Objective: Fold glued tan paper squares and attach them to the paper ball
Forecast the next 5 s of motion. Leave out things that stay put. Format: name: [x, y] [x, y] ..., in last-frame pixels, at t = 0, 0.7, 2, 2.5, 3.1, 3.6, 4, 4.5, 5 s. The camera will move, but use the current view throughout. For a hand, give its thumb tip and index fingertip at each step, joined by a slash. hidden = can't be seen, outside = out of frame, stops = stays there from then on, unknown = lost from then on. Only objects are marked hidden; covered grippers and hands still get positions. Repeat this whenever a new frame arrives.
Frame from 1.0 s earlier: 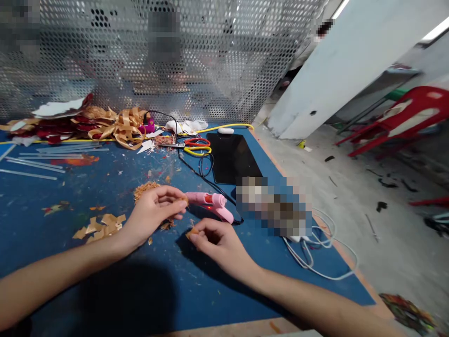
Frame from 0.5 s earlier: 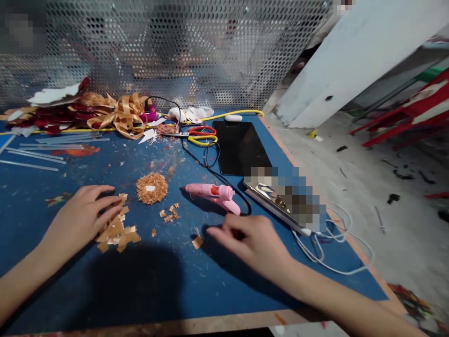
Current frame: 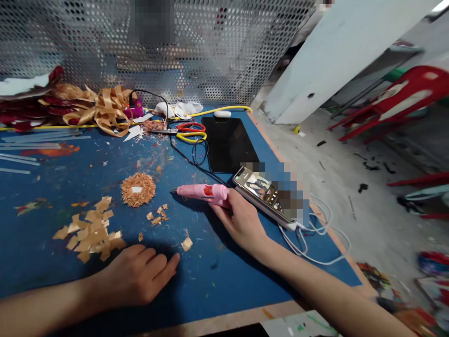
pink hot glue gun: [207, 194] [233, 226] [221, 242] [237, 174] [206, 190] stops
left hand: [170, 268]/[178, 259] [163, 264]/[176, 258] [171, 266]/[183, 254] [170, 266]/[182, 253] [150, 216]/[146, 243] [141, 207]/[146, 236] [47, 146]/[89, 181] [168, 249]/[163, 257] [181, 247]/[184, 252]
right hand: [213, 203]/[215, 200] [229, 213]/[231, 218] [225, 216]/[225, 225] [221, 182]/[233, 185] [211, 207]/[218, 184] [218, 224]/[214, 225] [204, 237]/[198, 236] [186, 237]/[189, 243] [193, 244]/[195, 253]

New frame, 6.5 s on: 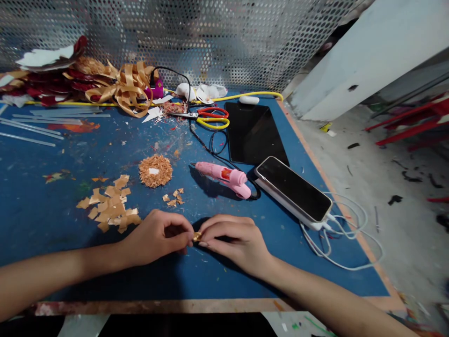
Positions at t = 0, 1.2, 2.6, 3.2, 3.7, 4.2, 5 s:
tan paper square: [196, 238] [200, 235] [198, 235] [198, 236] [197, 235] [197, 235] [183, 220]
left hand: [195, 237]/[192, 245] [192, 234]/[193, 238] [191, 233]/[192, 238] [191, 234]/[193, 237] [192, 234]/[196, 237] [192, 235]/[196, 236] [178, 218]/[182, 223]
right hand: [202, 244]/[200, 245] [200, 236]/[207, 237] [203, 236]/[208, 239] [203, 238]/[206, 243] [202, 237]/[205, 243] [202, 237]/[206, 241] [226, 206]/[230, 203]

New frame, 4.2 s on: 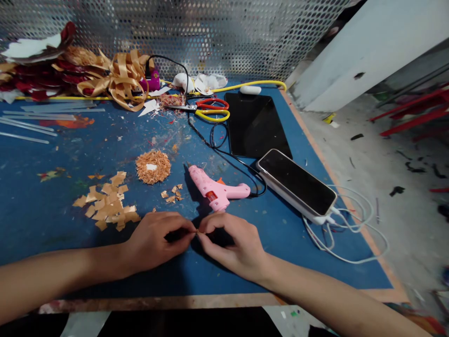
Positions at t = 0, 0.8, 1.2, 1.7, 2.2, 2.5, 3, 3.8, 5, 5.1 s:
pink hot glue gun: [214, 190] [214, 190] [225, 163] [225, 164] [223, 162] [222, 162] [222, 162] [221, 163] [211, 161] [211, 161]
tan paper square: [196, 232] [181, 217] [178, 209] hidden hidden hidden hidden hidden hidden hidden
left hand: [191, 232]/[195, 233] [176, 216]/[180, 221] [170, 209]/[176, 207] [164, 205]/[179, 202] [166, 192]/[166, 205] [167, 191]/[177, 184] [157, 175]/[161, 201] [168, 202]/[172, 207] [167, 235]/[151, 232] [168, 232]/[152, 232]
right hand: [201, 234]/[205, 238] [225, 202]/[230, 199] [232, 187]/[246, 171] [237, 184]/[248, 174] [234, 186]/[242, 176] [233, 187]/[241, 176] [233, 187]/[241, 177] [232, 193]/[239, 188] [196, 249]/[162, 239] [198, 250]/[166, 239]

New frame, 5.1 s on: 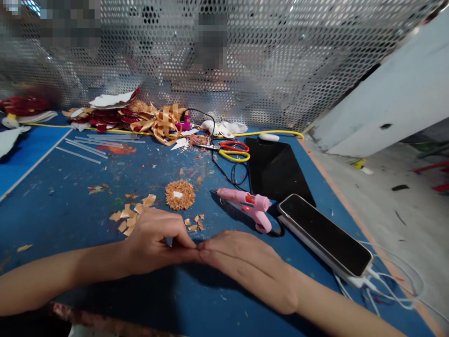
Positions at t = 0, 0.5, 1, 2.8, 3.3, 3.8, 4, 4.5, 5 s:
right hand: [239, 276]/[204, 263] [222, 264]/[207, 255] [224, 261]/[208, 253] unknown

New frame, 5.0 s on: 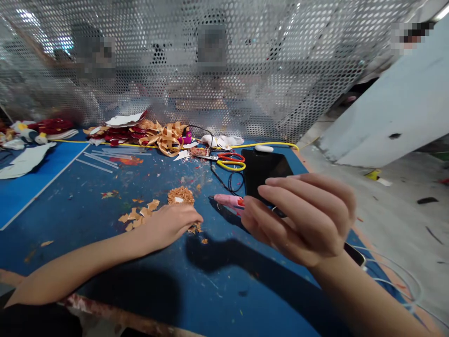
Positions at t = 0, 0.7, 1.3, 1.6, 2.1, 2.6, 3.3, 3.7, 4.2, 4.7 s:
left hand: [196, 223]/[203, 226] [203, 219]/[204, 226] [202, 215]/[198, 222] [192, 197]/[192, 211] [181, 183]/[182, 189] [178, 187]/[172, 191] [185, 199]/[177, 204] [195, 259]/[181, 268] [184, 245]/[184, 251] [177, 192]/[176, 190]
right hand: [242, 198]/[240, 204] [246, 198]/[241, 214] [206, 220]/[198, 217] [211, 217]/[207, 222] [214, 218]/[212, 225] [211, 227]/[210, 226] [215, 216]/[215, 219] [199, 236]/[196, 240] [211, 243]/[207, 244] unknown

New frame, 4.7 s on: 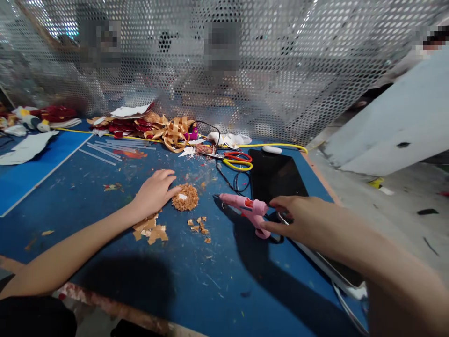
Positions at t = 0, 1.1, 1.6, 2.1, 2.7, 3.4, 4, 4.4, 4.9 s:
pink hot glue gun: [247, 207] [269, 160] [321, 167] [261, 241] [229, 244] [234, 248] [268, 198] [236, 202] [238, 205]
ruffled tan paper ball: [185, 198] [160, 176] [169, 191] [172, 199] [173, 208] [174, 209] [170, 188] [172, 188] [177, 198]
left hand: [182, 188]/[181, 186] [159, 165]/[174, 164] [165, 166]/[193, 184] [167, 181]/[195, 195] [173, 188]/[202, 208] [172, 189]/[204, 212] [157, 176]/[184, 175] [157, 177]/[186, 176] [168, 183]/[189, 193]

